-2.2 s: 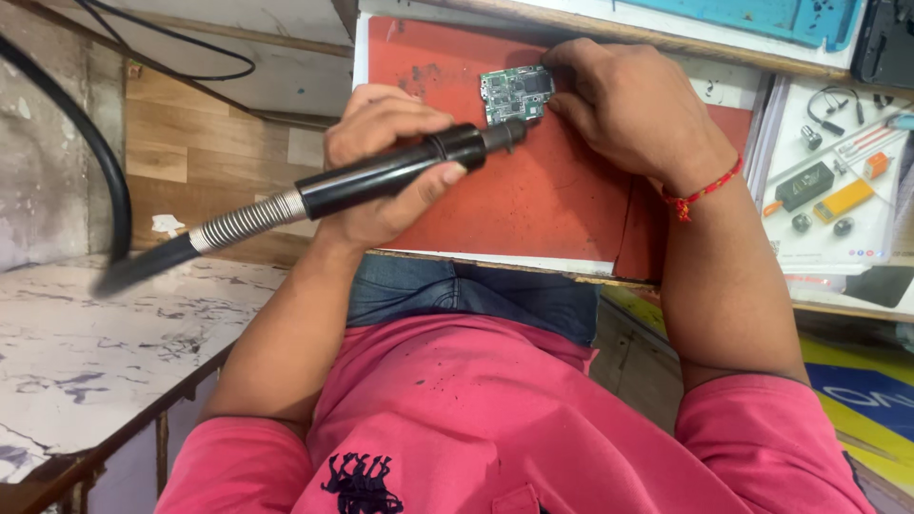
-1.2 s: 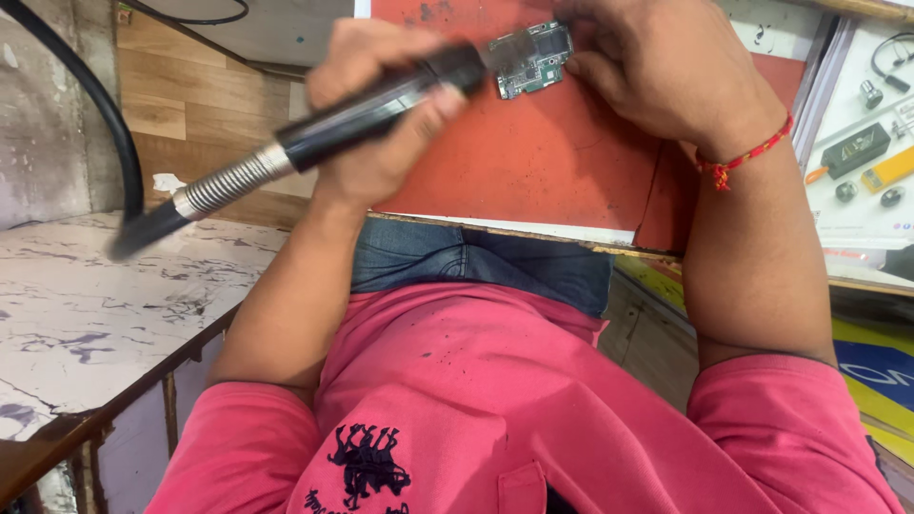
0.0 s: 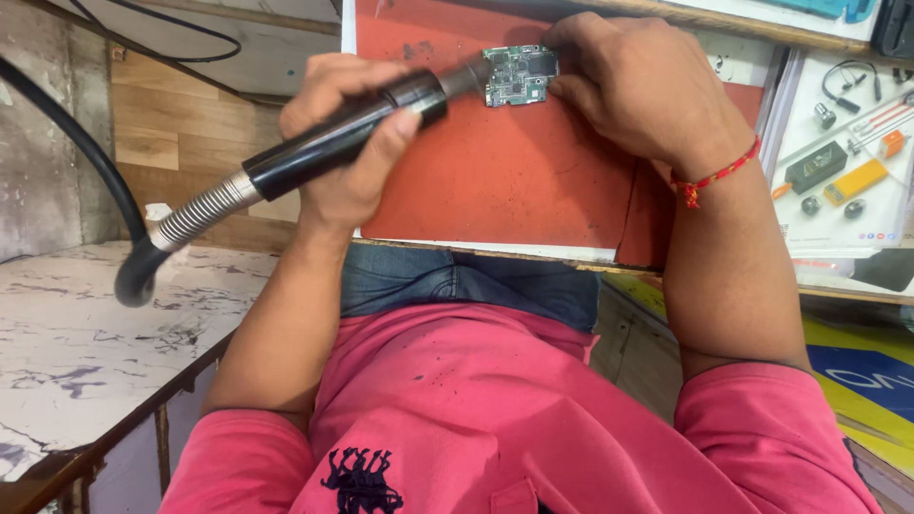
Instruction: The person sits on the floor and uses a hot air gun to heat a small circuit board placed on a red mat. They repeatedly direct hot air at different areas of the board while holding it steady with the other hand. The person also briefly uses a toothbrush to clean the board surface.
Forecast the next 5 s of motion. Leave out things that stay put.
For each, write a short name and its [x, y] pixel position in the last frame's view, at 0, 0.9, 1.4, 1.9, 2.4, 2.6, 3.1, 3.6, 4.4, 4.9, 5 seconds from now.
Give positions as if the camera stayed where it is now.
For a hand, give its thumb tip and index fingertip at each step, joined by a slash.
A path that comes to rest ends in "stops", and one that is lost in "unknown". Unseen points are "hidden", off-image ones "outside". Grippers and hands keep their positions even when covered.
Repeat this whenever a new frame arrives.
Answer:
black hot air gun: [337, 141] [327, 139] [344, 144] [326, 135] [347, 137] [354, 140] [350, 139] [350, 145] [351, 156] [362, 148] [376, 163]
left hand: [424, 125]/[403, 86] [399, 112]/[383, 74] [424, 122]/[404, 85] [403, 103]/[384, 72] [425, 108]/[398, 64] [433, 114]/[402, 70] [438, 121]/[409, 68] [435, 124]/[405, 73] [444, 146]/[422, 99] [454, 144]/[428, 92] [464, 160]/[441, 102]

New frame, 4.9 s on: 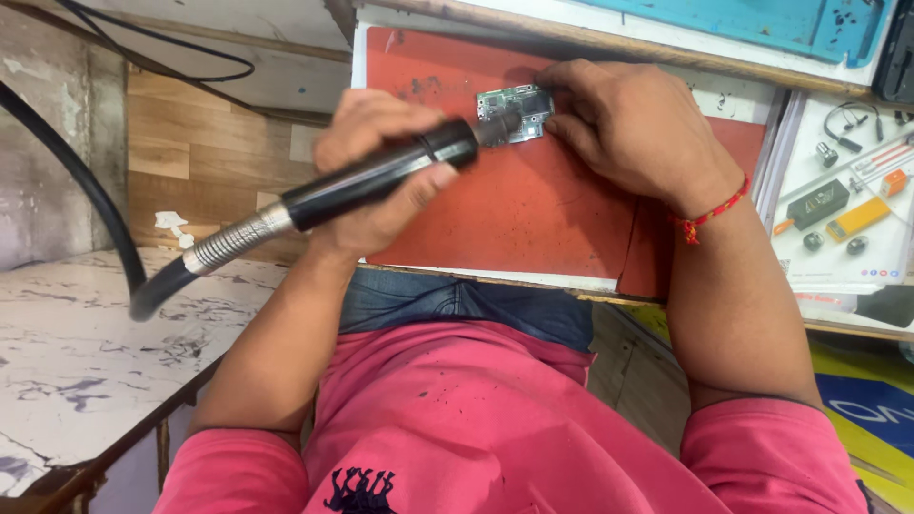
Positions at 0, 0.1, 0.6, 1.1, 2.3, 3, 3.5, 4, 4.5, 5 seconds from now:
black hot air gun: [368, 178] [381, 192] [369, 190] [362, 182] [372, 184] [375, 178] [375, 183] [369, 179] [357, 166] [350, 166]
left hand: [456, 176]/[433, 127] [466, 190]/[445, 136] [455, 183]/[437, 136] [450, 175]/[424, 127] [460, 190]/[443, 138] [467, 184]/[445, 132] [464, 188]/[443, 132] [455, 177]/[430, 122] [435, 150]/[407, 105] [433, 144]/[414, 107]

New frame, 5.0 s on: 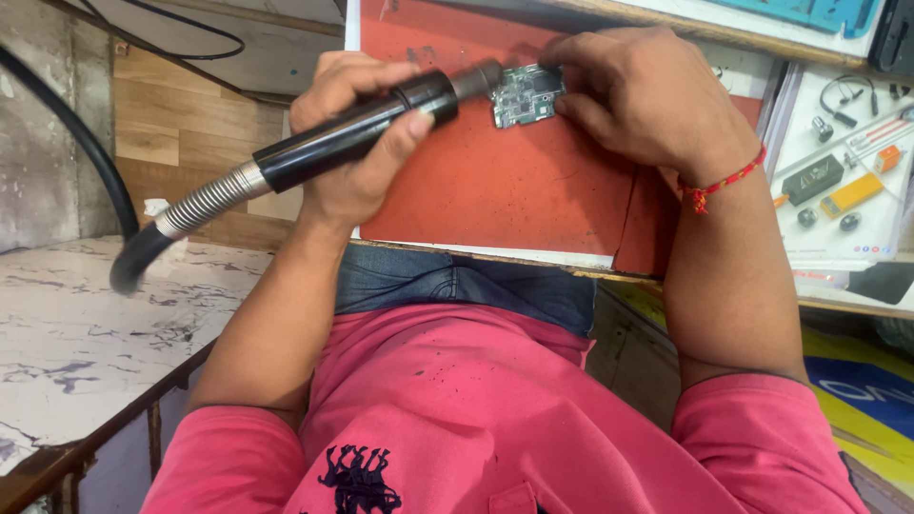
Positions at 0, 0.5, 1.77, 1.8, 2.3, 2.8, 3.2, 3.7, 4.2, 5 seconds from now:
black hot air gun: [347, 136] [353, 124] [326, 137] [327, 140] [297, 137] [302, 135] [326, 145] [341, 154] [371, 167] [361, 142]
small green circuit board: [526, 94] [516, 92] [489, 91] [489, 94] [492, 98] [495, 99] [498, 104] [505, 102] [514, 99] [522, 103]
left hand: [433, 112]/[413, 74] [427, 117]/[403, 71] [421, 147]/[409, 99] [421, 150]/[410, 102] [390, 155]/[394, 118] [390, 154]/[396, 116] [420, 163]/[412, 116] [434, 151]/[410, 93] [465, 173]/[442, 118] [445, 120]/[420, 81]
right hand: [567, 105]/[549, 60] [552, 101]/[549, 59] [534, 103]/[528, 52] [536, 103]/[529, 51] [536, 103]/[529, 55] [538, 102]/[530, 55] [540, 107]/[532, 62] [546, 109]/[537, 62] [554, 104]/[545, 57] [562, 118]/[548, 67]

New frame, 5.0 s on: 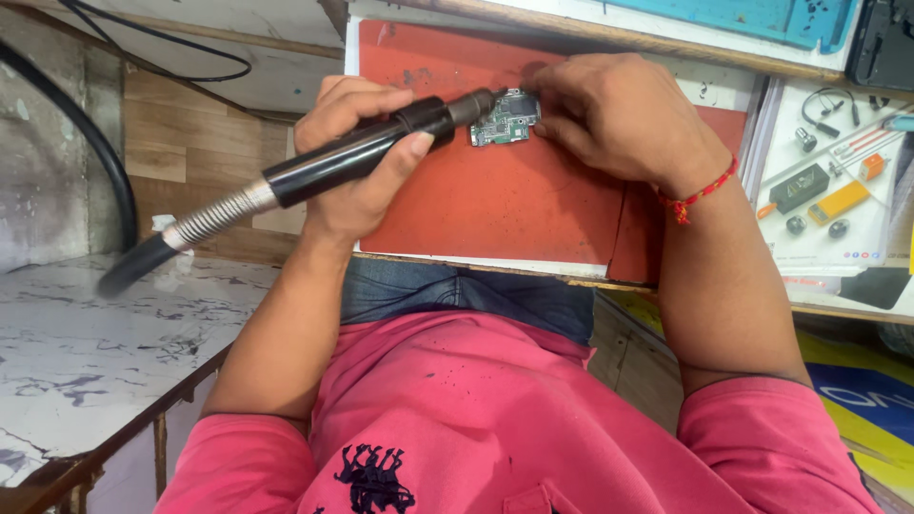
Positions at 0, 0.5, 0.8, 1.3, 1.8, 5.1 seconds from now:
black hot air gun: [350, 157] [349, 166] [356, 181] [341, 185] [350, 167] [396, 166]
small green circuit board: [504, 116] [514, 110] [515, 108] [517, 106] [508, 119] [535, 111]
left hand: [428, 135]/[405, 98] [427, 153]/[407, 122] [431, 167]/[413, 133] [414, 165]/[395, 133] [428, 152]/[405, 113] [463, 172]/[444, 121]
right hand: [543, 130]/[528, 82] [557, 114]/[544, 75] [555, 114]/[546, 75] [557, 114]/[547, 75] [543, 123]/[533, 80] unknown

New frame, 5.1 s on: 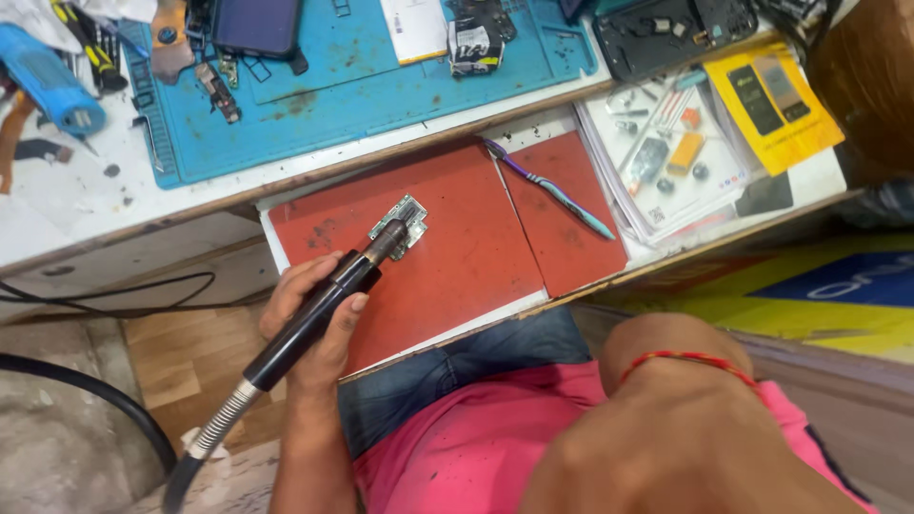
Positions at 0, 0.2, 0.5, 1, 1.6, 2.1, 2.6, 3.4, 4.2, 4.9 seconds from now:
black hot air gun: [308, 324] [291, 342] [288, 338] [290, 340] [300, 348] [293, 341] [287, 337] [301, 346] stops
left hand: [365, 300]/[333, 270] [347, 288]/[310, 257] [328, 289]/[306, 268] [348, 297]/[321, 277] [365, 314]/[335, 288] [344, 304]/[314, 285] [337, 288]/[307, 272] [355, 309]/[326, 290] [365, 309]/[333, 283] [369, 312]/[340, 287]

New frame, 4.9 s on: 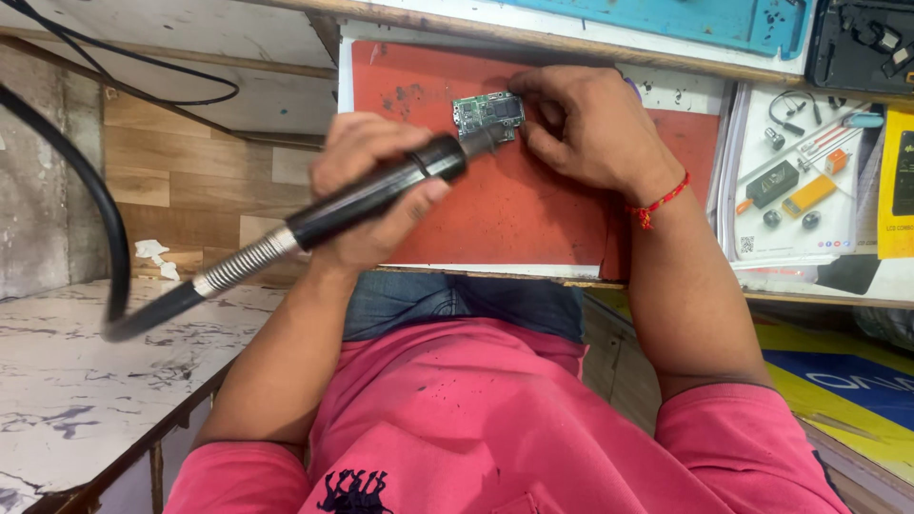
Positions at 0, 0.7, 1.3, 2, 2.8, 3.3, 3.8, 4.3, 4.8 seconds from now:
black hot air gun: [367, 197] [362, 185] [366, 191] [364, 195] [336, 187] [330, 181] [319, 181] [344, 195] [343, 198]
left hand: [446, 189]/[426, 147] [436, 172]/[414, 136] [445, 189]/[424, 149] [437, 186]/[414, 145] [404, 162]/[382, 133] [393, 158]/[367, 116] [382, 168]/[357, 122] [426, 189]/[399, 147] [429, 190]/[402, 145]
right hand: [530, 126]/[515, 87] [527, 129]/[511, 92] [524, 124]/[507, 85] [524, 125]/[506, 85] [525, 117]/[512, 83] [521, 122]/[498, 79] [511, 121]/[498, 89] [520, 119]/[500, 85] [524, 118]/[501, 84]

